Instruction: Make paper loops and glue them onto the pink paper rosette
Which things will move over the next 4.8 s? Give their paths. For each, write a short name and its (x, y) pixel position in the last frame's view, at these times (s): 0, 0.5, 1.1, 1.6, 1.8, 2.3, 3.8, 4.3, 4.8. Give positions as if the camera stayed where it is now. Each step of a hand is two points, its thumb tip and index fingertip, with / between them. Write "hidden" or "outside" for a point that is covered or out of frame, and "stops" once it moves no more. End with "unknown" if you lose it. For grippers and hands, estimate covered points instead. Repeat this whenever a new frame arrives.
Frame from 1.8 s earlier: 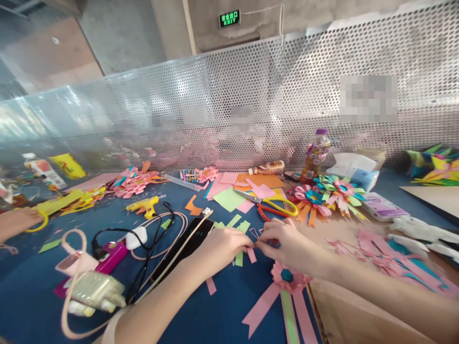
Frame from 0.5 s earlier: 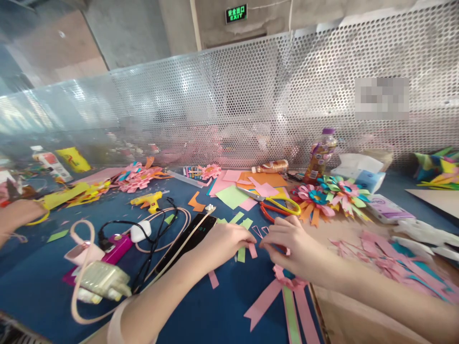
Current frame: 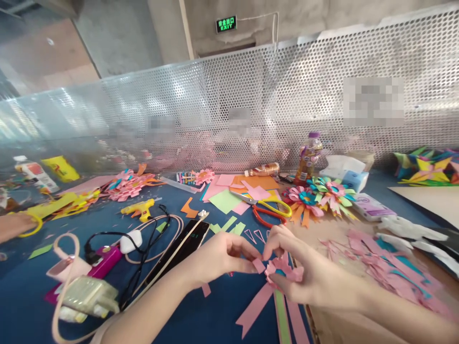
pink paper loop: (259, 266) (263, 274) (263, 280) (263, 281) (263, 283) (265, 287) stops
pink paper rosette with ribbon tails: (282, 274) (281, 275) (281, 279) (281, 279) (280, 281) (281, 282) (281, 285) stops
left hand: (262, 274)/(263, 264) (266, 282)/(267, 273) (266, 289)/(268, 280) (267, 290)/(267, 283) (267, 293)/(267, 283) (269, 299)/(273, 287) stops
right hand: (280, 277)/(270, 267) (275, 278)/(272, 278) (276, 286)/(272, 286) (276, 289)/(271, 286) (274, 293)/(270, 286) (275, 296)/(273, 291) (277, 299)/(274, 291) (277, 298)/(276, 291) (281, 303)/(274, 289)

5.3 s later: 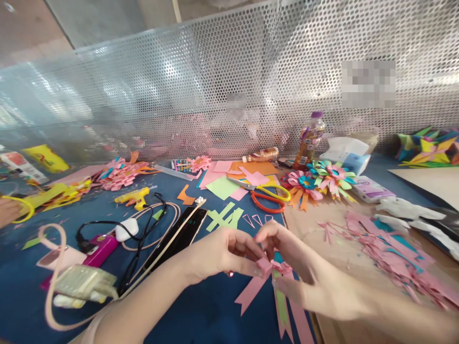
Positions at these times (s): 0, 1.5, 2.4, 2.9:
pink paper loop: (264, 267) (262, 241) stops
pink paper rosette with ribbon tails: (280, 267) (274, 256) stops
left hand: (268, 279)/(268, 266) (253, 248)/(260, 250) stops
right hand: (272, 279)/(263, 254) (267, 237)/(272, 246) stops

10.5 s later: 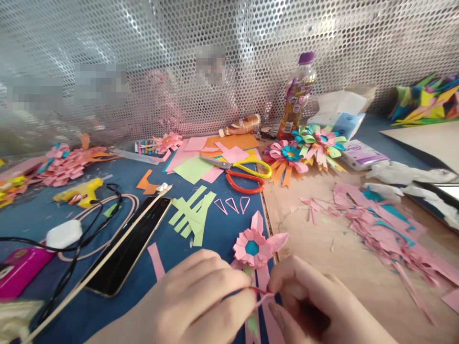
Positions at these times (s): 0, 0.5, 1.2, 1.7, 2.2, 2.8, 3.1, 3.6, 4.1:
pink paper loop: (263, 294) (263, 295) (260, 296) (259, 301) (259, 299) (253, 287) (211, 232) (208, 248) (208, 248)
pink paper strip: (156, 262) (156, 262) (156, 262) (156, 262) (156, 262) (156, 262) (156, 262) (156, 262) (151, 276)
left hand: (238, 308)/(258, 303) (240, 309)/(257, 304) (238, 301)/(257, 301) (246, 305)/(260, 305) (248, 313)/(261, 306) (227, 287)/(242, 282) (200, 231)/(208, 231) (159, 264)/(169, 231) (155, 284)/(153, 242)
right hand: (273, 310)/(274, 309) (268, 309)/(272, 309) (266, 304)/(269, 313) (266, 298)/(267, 313) (266, 298)/(276, 320) (261, 314)/(260, 301) (264, 320)/(259, 305) (264, 300)/(271, 318) (263, 299)/(270, 319)

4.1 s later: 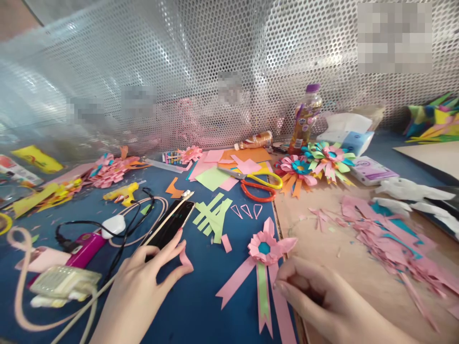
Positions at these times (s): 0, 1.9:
pink paper strip: (185, 258) (277, 270)
yellow hot glue gun: (123, 193) (154, 163)
left hand: (188, 265)/(184, 234) (162, 155)/(157, 156)
right hand: (274, 282)/(280, 303) (273, 267)/(279, 286)

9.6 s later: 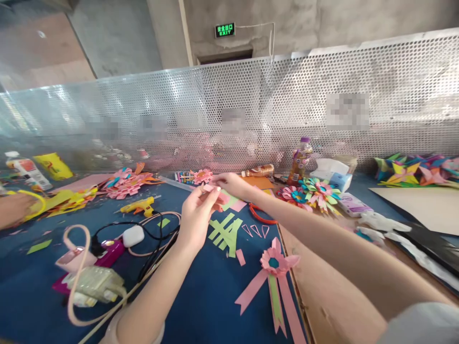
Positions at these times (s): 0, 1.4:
pink paper strip: (214, 192) (277, 248)
left hand: (220, 189)/(219, 193) (280, 245)/(281, 248)
right hand: (217, 182)/(215, 179) (291, 263)/(283, 265)

